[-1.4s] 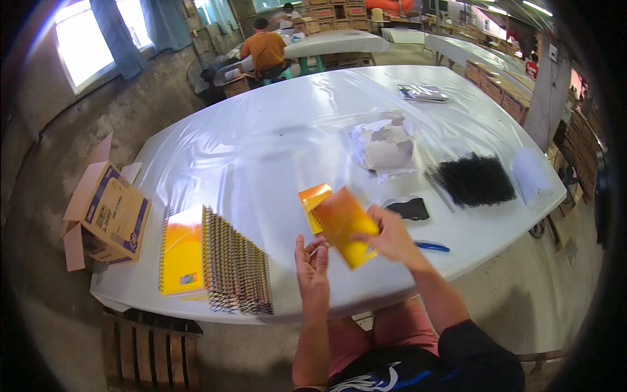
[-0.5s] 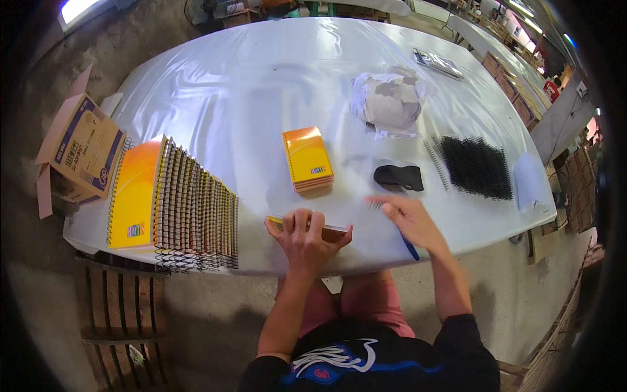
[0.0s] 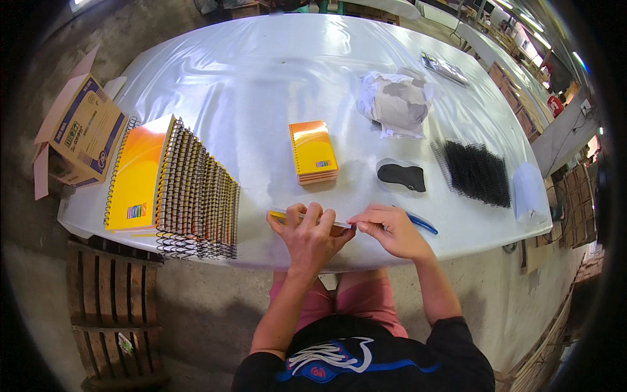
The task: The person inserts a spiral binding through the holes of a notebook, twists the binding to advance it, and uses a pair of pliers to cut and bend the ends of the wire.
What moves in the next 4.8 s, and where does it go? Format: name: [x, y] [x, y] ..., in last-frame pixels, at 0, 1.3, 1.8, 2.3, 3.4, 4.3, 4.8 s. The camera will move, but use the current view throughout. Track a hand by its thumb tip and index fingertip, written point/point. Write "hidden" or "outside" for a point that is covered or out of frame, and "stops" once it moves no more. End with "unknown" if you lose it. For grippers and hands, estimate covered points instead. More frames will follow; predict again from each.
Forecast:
yellow-orange notebook: [312, 222] [319, 232] [317, 230] [319, 225] [329, 218] [330, 211] [322, 194]
black spiral binding coil: [377, 227] [370, 249] [375, 248] [373, 246] [346, 220] [336, 199] [333, 189]
black rubber pad: [402, 176] [400, 174] [367, 234] [360, 211] [331, 192] [399, 178] [399, 178]
blue-handled pliers: [417, 221] [417, 221] [417, 221] [417, 221] [417, 221] [408, 226] [362, 250]
left hand: [348, 229]/[331, 218] [346, 242]/[319, 230] [347, 239]/[314, 228] [347, 237]/[323, 222] [341, 224]/[297, 194] [316, 202]/[308, 200] [323, 217]/[315, 202]
right hand: [357, 229]/[351, 223] [409, 187]/[402, 170] [365, 233]/[358, 226] [368, 220]/[357, 212] [338, 204]/[329, 195] [411, 226]/[427, 197] [350, 267]/[351, 239]

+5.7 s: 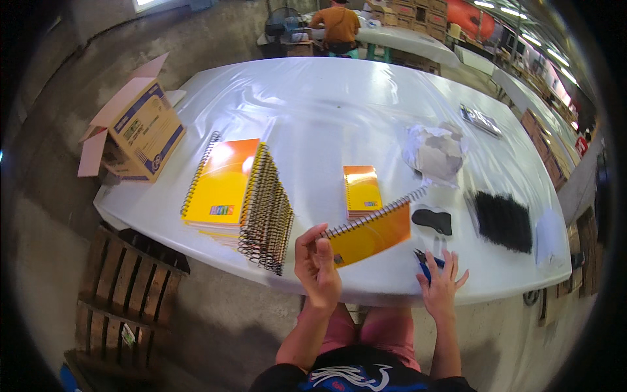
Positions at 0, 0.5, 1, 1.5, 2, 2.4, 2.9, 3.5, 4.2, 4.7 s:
yellow-orange notebook: [369, 237] [382, 175] [262, 90] [220, 183] stops
yellow-orange notebook: [362, 188] [362, 188] [362, 188] [362, 188] [362, 188] [365, 188] [350, 232] [353, 253] stops
black spiral binding coil: [374, 215] [387, 148] [301, 98] [247, 181] stops
left hand: [324, 244]/[322, 227] [187, 286]/[159, 259] [200, 241]/[178, 217] [195, 224]/[185, 195] [174, 239]/[168, 213] [350, 358]/[329, 343] [335, 234]/[335, 223] [380, 259]/[364, 248] [386, 256]/[366, 249] [387, 262]/[367, 247]
right hand: [417, 276]/[427, 253] [402, 150]/[392, 122] [217, 84]/[206, 98] [249, 110]/[241, 105] [279, 131]/[277, 118] [365, 191]/[384, 184] [377, 242]/[386, 228] [479, 210]/[481, 203] [400, 254]/[395, 243] [393, 260]/[388, 249]

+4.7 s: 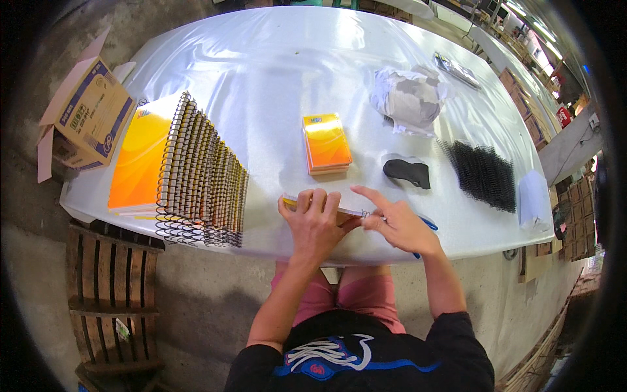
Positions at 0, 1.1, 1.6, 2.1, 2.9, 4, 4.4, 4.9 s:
yellow-orange notebook: [321, 211] [331, 219] [333, 218] [339, 218] [342, 216] [352, 196] [349, 195] [343, 203]
black spiral binding coil: [384, 219] [381, 235] [375, 230] [359, 218] [350, 204] [357, 197] [358, 194] [342, 186]
black rubber pad: [407, 172] [386, 226] [354, 204] [349, 182] [429, 168] stops
blue-handled pliers: [424, 230] [424, 230] [424, 230] [424, 230] [424, 230] [389, 249] [364, 244] [392, 243]
left hand: [360, 221]/[336, 205] [353, 232]/[330, 219] [351, 221]/[325, 207] [350, 219]/[312, 188] [323, 190]/[314, 194] [337, 219]/[327, 206] [337, 220]/[332, 211] [320, 210]/[295, 201]
right hand: [367, 220]/[360, 207] [375, 215]/[363, 209] [365, 207]/[352, 197] [356, 193]/[343, 181] [435, 194]/[445, 168] [379, 260]/[386, 229] [358, 259]/[361, 232] [384, 254]/[390, 226]

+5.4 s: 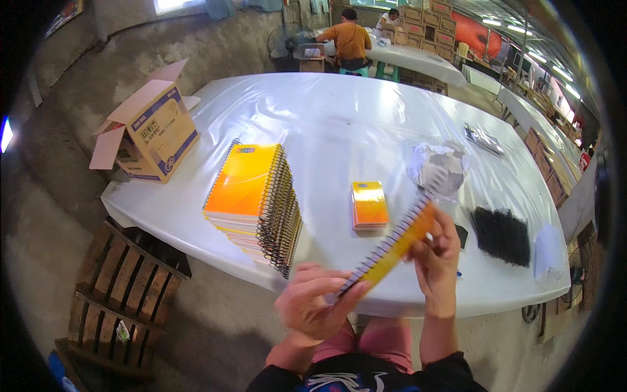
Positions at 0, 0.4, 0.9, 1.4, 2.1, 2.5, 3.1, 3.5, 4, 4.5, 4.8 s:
yellow-orange notebook: [390, 253] [236, 170] [239, 178] stops
yellow-orange notebook: [369, 204] [369, 204] [369, 204] [374, 205] [371, 231] [362, 262] [372, 256] [372, 253] [365, 272] stops
black spiral binding coil: [390, 240] [208, 162] [218, 166] stops
black spiral binding coil: hidden hidden hidden hidden hidden [476, 221] [479, 215] [415, 281] [419, 276] stops
left hand: [355, 279]/[327, 278] [214, 182]/[203, 183] [195, 203]/[212, 179] outside/[179, 353] [348, 227]/[348, 219] [365, 266]/[372, 262] [375, 257]/[375, 249] [344, 249]/[348, 239] [392, 284]/[377, 259] [397, 275]/[381, 265] [395, 275]/[384, 263]
right hand: [405, 246]/[417, 207] [271, 144]/[265, 126] [267, 133]/[255, 133] [366, 200]/[383, 185] [367, 245]/[380, 220] [472, 226]/[476, 218] [483, 221]/[483, 196] [396, 280]/[401, 254] [404, 275]/[402, 249] [415, 269]/[409, 264] [415, 271]/[405, 267]

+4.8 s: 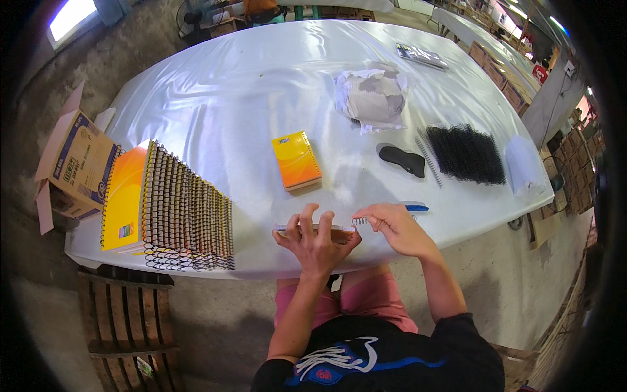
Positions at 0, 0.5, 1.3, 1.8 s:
yellow-orange notebook: [315, 232] [315, 229] [328, 231] [329, 237]
black spiral binding coil: [375, 221] [372, 223] [379, 235] [376, 241]
black rubber pad: [403, 161] [403, 161] [400, 155] [373, 222]
left hand: [350, 229]/[331, 220] [347, 230]/[326, 217] [350, 236]/[322, 225] [348, 242]/[321, 233]
right hand: [369, 221]/[356, 219] [356, 229]/[355, 212] [409, 166]/[403, 151] [372, 229]/[362, 223]

